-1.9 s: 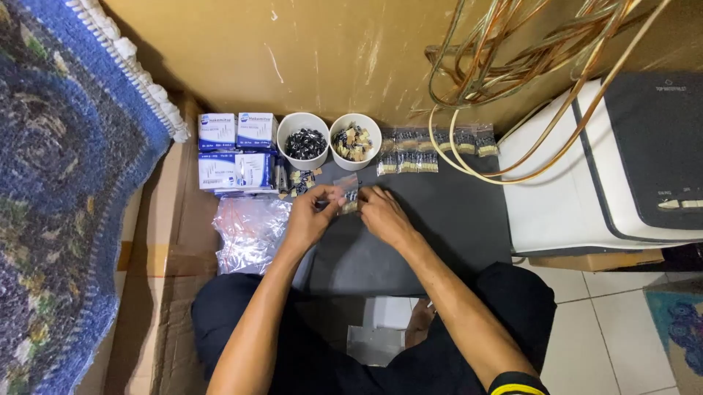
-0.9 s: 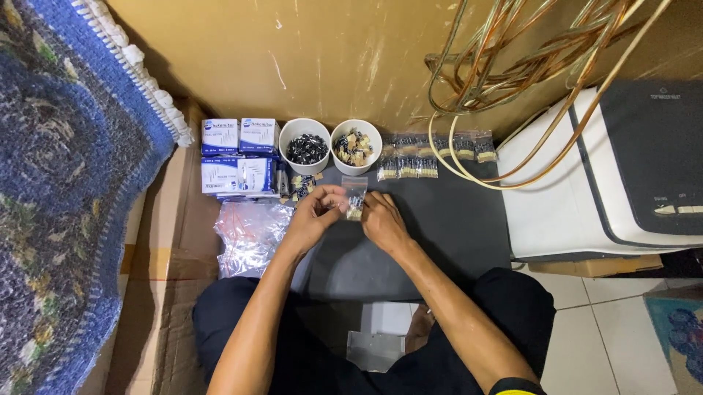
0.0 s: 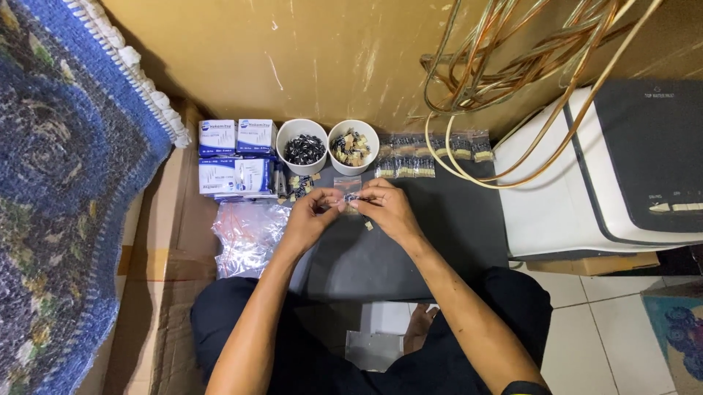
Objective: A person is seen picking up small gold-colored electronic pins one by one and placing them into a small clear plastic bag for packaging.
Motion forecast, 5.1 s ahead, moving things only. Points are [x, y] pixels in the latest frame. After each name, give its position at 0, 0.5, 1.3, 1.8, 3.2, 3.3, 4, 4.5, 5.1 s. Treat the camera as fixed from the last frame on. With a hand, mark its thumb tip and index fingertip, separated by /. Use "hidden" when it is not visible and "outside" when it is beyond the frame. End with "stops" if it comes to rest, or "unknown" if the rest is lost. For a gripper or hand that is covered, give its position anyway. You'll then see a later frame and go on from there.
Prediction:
small clear zip bag of components: [348, 195] [349, 197] [358, 204] [358, 206] [356, 222] [354, 222] [349, 221] [347, 215] [346, 214]
small black component with gold tab: hidden [372, 181] [369, 192] [366, 195] hidden hidden hidden hidden hidden
left hand: [345, 210]/[343, 194] [350, 211]/[345, 200] [354, 219]/[355, 206] [354, 219]/[356, 207] [355, 219]/[357, 218] [352, 215]/[356, 214] stops
right hand: [353, 205]/[354, 194] [376, 186]/[375, 176] [376, 185]/[376, 178] [374, 188]/[373, 181] [359, 202]/[360, 197] [358, 205]/[356, 198] [355, 205]/[352, 200] stops

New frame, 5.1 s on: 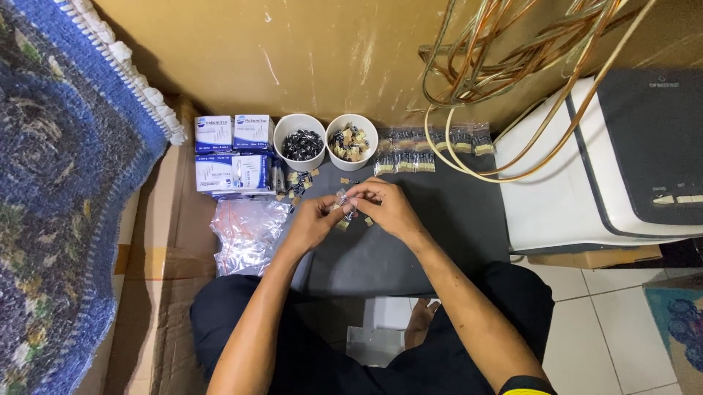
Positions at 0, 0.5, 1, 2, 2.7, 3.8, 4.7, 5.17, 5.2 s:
small clear zip bag of components: [345, 210] [344, 207] [344, 208] [345, 213] [348, 209] [347, 198] [350, 200] [342, 193] [341, 193]
left hand: [350, 208]/[351, 208] [348, 201]/[354, 203] [346, 202]/[353, 204] [348, 206]/[354, 208] [350, 207]/[349, 195] [347, 210]/[344, 201] [350, 204]/[348, 198] [340, 197]/[338, 193] [341, 197]/[338, 194]
right hand: [353, 203]/[346, 194] [352, 206]/[351, 196] [355, 203]/[350, 193] [348, 204]/[343, 200] [352, 202]/[353, 183] [352, 205]/[349, 194] [354, 201]/[353, 195] [367, 205]/[365, 199] [366, 207]/[364, 200]

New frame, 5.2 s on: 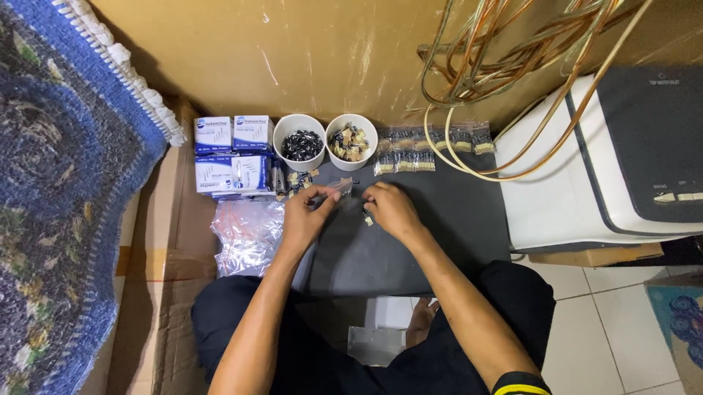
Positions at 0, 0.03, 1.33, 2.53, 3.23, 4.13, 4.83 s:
small clear zip bag of components: [342, 193] [341, 193] [348, 201] [352, 209] [351, 208] [345, 218] [351, 211]
left hand: [340, 197]/[338, 193] [341, 197]/[338, 194] [347, 204]/[345, 200] [354, 209]/[352, 207] [353, 207]/[351, 203] [351, 207]/[348, 201] [352, 215]/[352, 207]
right hand: [367, 205]/[365, 198] [366, 206]/[365, 200] [373, 182]/[370, 171] [368, 193]/[361, 188] [356, 203]/[352, 196] [354, 215]/[350, 208] [358, 205]/[354, 198]

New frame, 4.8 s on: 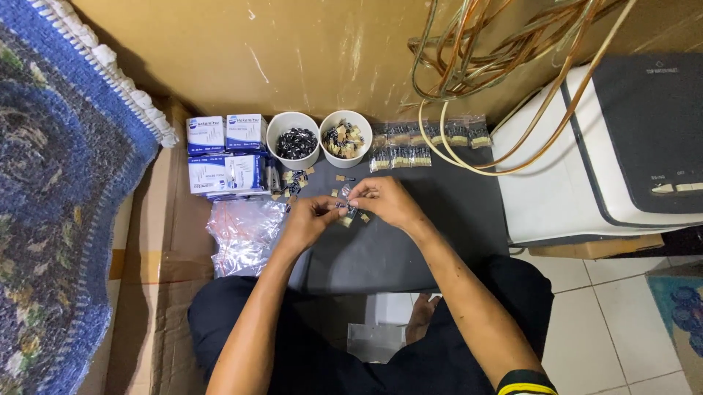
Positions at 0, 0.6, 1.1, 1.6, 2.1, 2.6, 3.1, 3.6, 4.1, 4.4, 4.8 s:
small black component with gold tab: [364, 217] [364, 217] [364, 217] [363, 207] [362, 198] [361, 189] [354, 191] [352, 192] [350, 196] [349, 199] hidden
right hand: [353, 203]/[349, 196] [352, 208]/[348, 203] [353, 209]/[347, 208] [354, 213]/[352, 204] [358, 214]/[356, 204] [363, 188]/[360, 181] [358, 189]/[356, 179] [358, 189]/[357, 179] [357, 189]/[354, 180] [353, 195]/[351, 185] [349, 200]/[349, 190]

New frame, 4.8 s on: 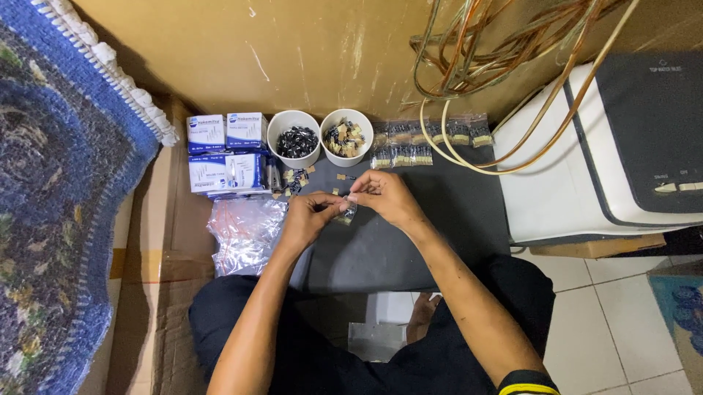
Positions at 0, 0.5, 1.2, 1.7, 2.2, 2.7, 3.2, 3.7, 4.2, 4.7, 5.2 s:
small clear zip bag of components: [346, 211] [339, 208] [335, 197] [341, 201] [341, 202] [342, 203] [342, 204] [341, 205] [347, 206] [345, 210] [341, 214]
small black component with gold tab: [343, 177] [343, 177] [351, 177] [356, 177] [352, 188] [349, 192] [348, 194] [348, 193] [346, 197] hidden hidden
left hand: [348, 206]/[347, 200] [343, 200]/[341, 196] [334, 192]/[333, 189] [341, 195]/[341, 187] [342, 201]/[342, 194] [344, 203]/[343, 195] [344, 203]/[344, 196] [347, 203]/[346, 196] [347, 206]/[347, 198] [345, 202]/[345, 196] [342, 200]/[343, 194]
right hand: [350, 199]/[350, 189] [347, 188]/[345, 199] [364, 195]/[358, 194] [365, 181]/[364, 168] [359, 188]/[356, 175] [355, 188]/[352, 178] [355, 188]/[355, 181] [356, 186]/[355, 179] [352, 194]/[351, 188] [351, 195]/[347, 187] [343, 201]/[338, 193]

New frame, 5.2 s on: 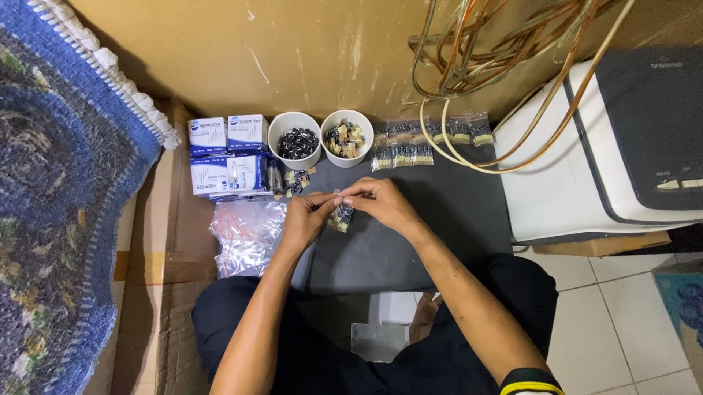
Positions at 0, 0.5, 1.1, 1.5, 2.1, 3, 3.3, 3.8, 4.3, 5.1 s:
small clear zip bag of components: [342, 214] [333, 215] [332, 200] [337, 203] [341, 203] [340, 204] [342, 209] [338, 212] [336, 214] [349, 206]
left hand: [343, 200]/[343, 195] [341, 197]/[341, 191] [328, 190]/[328, 183] [338, 194]/[336, 191] [345, 204]/[341, 196] [345, 204]/[340, 196] [346, 206]/[342, 196] [343, 202]/[338, 193] [341, 202]/[336, 192] [347, 212]/[345, 199]
right hand: [343, 201]/[339, 193] [340, 209]/[336, 198] [350, 221]/[341, 214] [356, 190]/[350, 187] [354, 184]/[351, 177] [352, 185]/[349, 181] [346, 194]/[341, 189] [342, 199]/[337, 192] [336, 214]/[334, 200] [350, 198]/[346, 191]

